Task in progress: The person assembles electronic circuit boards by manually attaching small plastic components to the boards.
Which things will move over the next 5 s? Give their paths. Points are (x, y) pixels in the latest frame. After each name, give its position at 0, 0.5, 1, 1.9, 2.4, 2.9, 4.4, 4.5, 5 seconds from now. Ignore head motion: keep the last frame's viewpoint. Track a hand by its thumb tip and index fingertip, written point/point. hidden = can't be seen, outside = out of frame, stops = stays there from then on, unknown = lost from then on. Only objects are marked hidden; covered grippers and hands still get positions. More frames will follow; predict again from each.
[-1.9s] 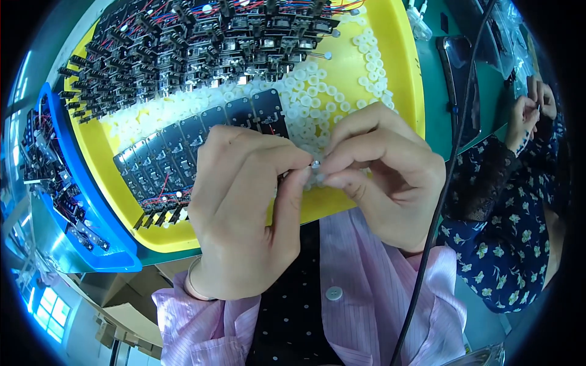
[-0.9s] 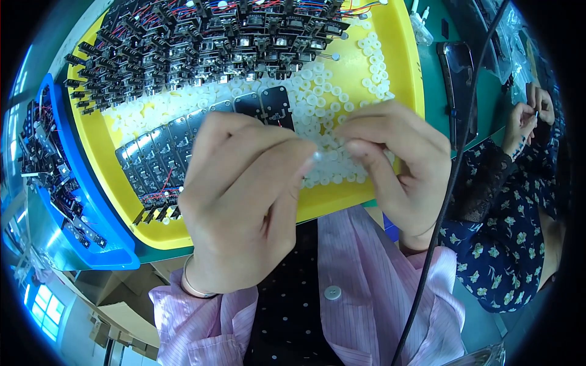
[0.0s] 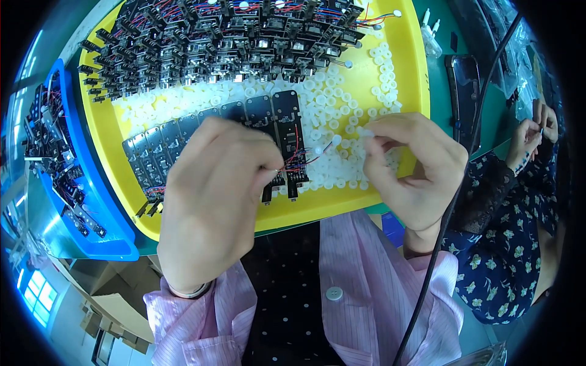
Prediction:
small white plastic cap: (365, 134) (279, 176) (286, 167) (290, 173) (292, 178) stops
left hand: (268, 177)/(274, 166) (251, 167)/(253, 138) (256, 172)/(259, 138) (265, 178)/(263, 165) (263, 192)/(276, 176) (245, 176)/(248, 172) (201, 194)/(202, 178) (224, 190)/(225, 172) (245, 181)/(244, 163)
right hand: (372, 143)/(377, 133) (293, 182)/(284, 169) (296, 168)/(289, 161) (304, 172)/(294, 161) (360, 146)/(351, 136) (345, 143)/(339, 133) (325, 141)/(313, 120) (355, 139)/(346, 109) (350, 132)/(348, 125)

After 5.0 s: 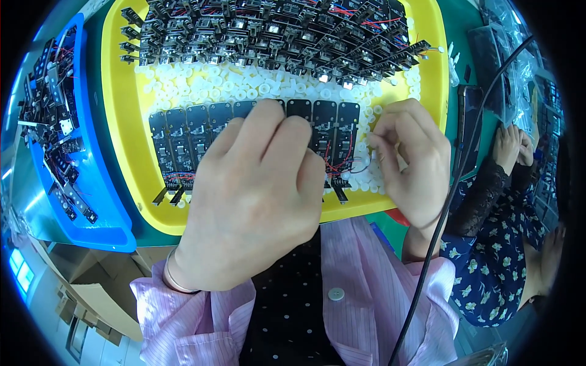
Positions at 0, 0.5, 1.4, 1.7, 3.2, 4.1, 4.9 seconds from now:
small white plastic cap: hidden hidden (302, 165) (322, 160) (296, 160) (327, 168) (327, 168)
left hand: (288, 173)/(292, 153) (282, 170)/(286, 157) (280, 165)/(289, 146) (282, 174)/(291, 157) (270, 169)/(281, 131) (270, 183)/(275, 171) (238, 181)/(247, 162)
right hand: (381, 138)/(384, 131) (375, 145)/(372, 137) (313, 171)/(309, 157) (325, 162)/(321, 151) (312, 163)/(304, 151) (391, 140)/(392, 127) (291, 188)/(282, 172)

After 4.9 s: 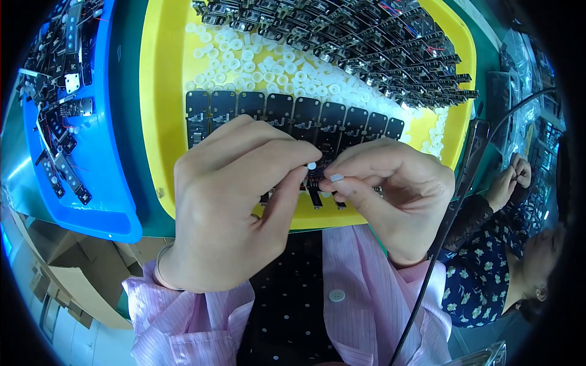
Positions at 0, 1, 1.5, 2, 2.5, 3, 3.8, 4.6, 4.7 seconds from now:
small white plastic cap: (336, 178) (311, 170) (317, 166) (351, 151) stops
small white plastic cap: hidden hidden hidden hidden (410, 153) (309, 162) (306, 163) (293, 147) (296, 139)
left hand: (286, 168)/(307, 151) (285, 169)/(295, 131) (281, 169)/(304, 130) (283, 177)/(286, 163) (267, 166)/(269, 157) (263, 154)/(274, 142) (272, 163)/(278, 122) (257, 167)/(268, 146) (255, 177)/(264, 165)
right hand: (336, 181)/(338, 166) (320, 171)/(319, 161) (345, 165)/(342, 156) (407, 148)/(409, 139) (408, 154)/(418, 141) (317, 159)/(311, 149) (315, 164)/(301, 147) (432, 154)/(435, 132) (418, 156)/(417, 135)

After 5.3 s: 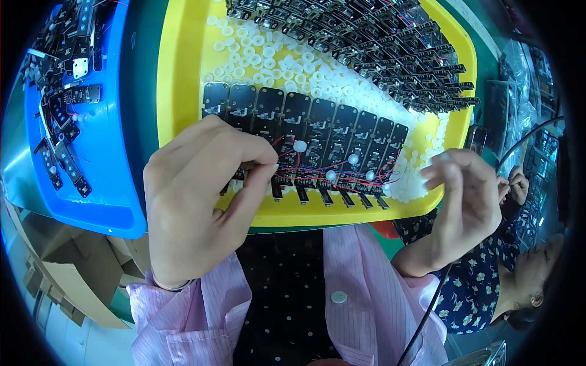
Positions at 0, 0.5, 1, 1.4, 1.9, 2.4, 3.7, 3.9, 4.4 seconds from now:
small white plastic cap: (444, 157) (332, 161) (326, 174) (327, 174) (278, 172) hidden (276, 171) (276, 171) hidden
left hand: (254, 168)/(259, 162) (248, 162)/(260, 153) (265, 167)/(262, 164) (277, 174)/(269, 168) (248, 162)/(258, 149) (259, 171)/(276, 133) (231, 162)/(230, 161) (227, 161)/(227, 149) (231, 157)/(247, 121)
right hand: (444, 161)/(444, 157) (330, 165)/(326, 155) (325, 180)/(326, 167) (322, 178)/(321, 162) (291, 176)/(279, 165) (296, 168)/(290, 156) (403, 164)/(406, 162) (434, 160)/(438, 156) (289, 179)/(283, 155)

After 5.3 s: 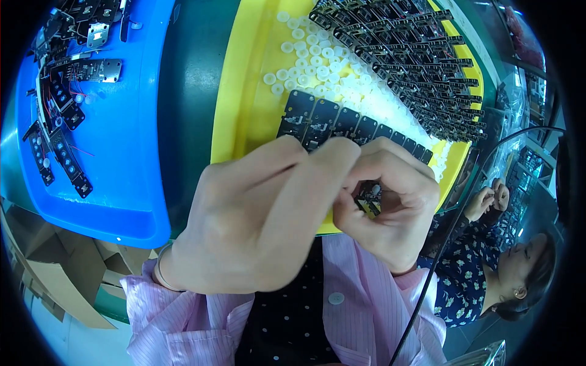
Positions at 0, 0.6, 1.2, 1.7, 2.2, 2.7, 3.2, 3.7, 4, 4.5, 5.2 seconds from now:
black circuit board panel with wires: (362, 156) (343, 151) (366, 162) (46, 154) (56, 197) (67, 160) (54, 180) (33, 176) (39, 161) (40, 147) (34, 161)
small white plastic cap: (354, 157) (361, 144) hidden hidden hidden hidden hidden hidden hidden hidden hidden
narrow black circuit board piece: hidden hidden hidden hidden hidden hidden (72, 125) (79, 84) hidden hidden hidden
left hand: (305, 188)/(333, 157) (225, 196)/(261, 147) (238, 231)/(213, 218) unknown
right hand: (335, 186)/(337, 178) (381, 211)/(392, 198) (551, 250)/(534, 117) (227, 144)/(178, 98) (75, 265)/(32, 272) (299, 147)/(311, 130) (92, 159)/(94, 163) (73, 106)/(92, 113) (58, 163)/(74, 150) (57, 151)/(72, 155) (52, 189)/(71, 199)

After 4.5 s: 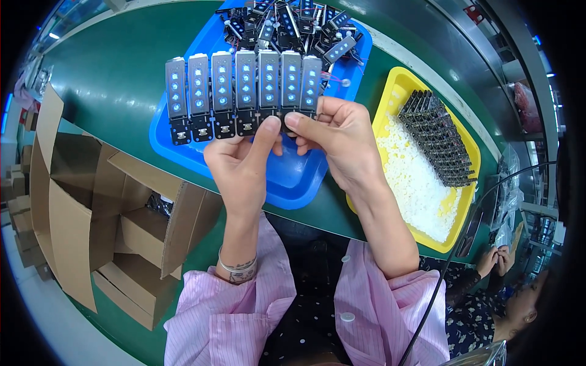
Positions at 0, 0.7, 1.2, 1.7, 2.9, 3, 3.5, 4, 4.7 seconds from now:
black circuit board panel with wires: (244, 96) (252, 98) (277, 84) (270, 82) hidden hidden hidden hidden hidden
black circuit board panel with wires: hidden hidden hidden hidden (461, 129) (461, 129) (464, 136) (407, 191) (410, 191)
left hand: (277, 121)/(276, 122) (268, 134)/(267, 122) (266, 124)/(268, 118) (257, 107)/(254, 113) (224, 113)/(210, 109) (213, 113)/(188, 102) (306, 122)/(302, 99) (343, 145)/(338, 118) (431, 221)/(437, 213)
right hand: (286, 109)/(292, 120) (282, 122)/(293, 137) (289, 113)/(286, 110) (280, 104)/(283, 107) (401, 120)/(403, 114) (461, 129)/(466, 123) (471, 133)/(467, 131) (393, 226)/(400, 216) (433, 234)/(439, 226)

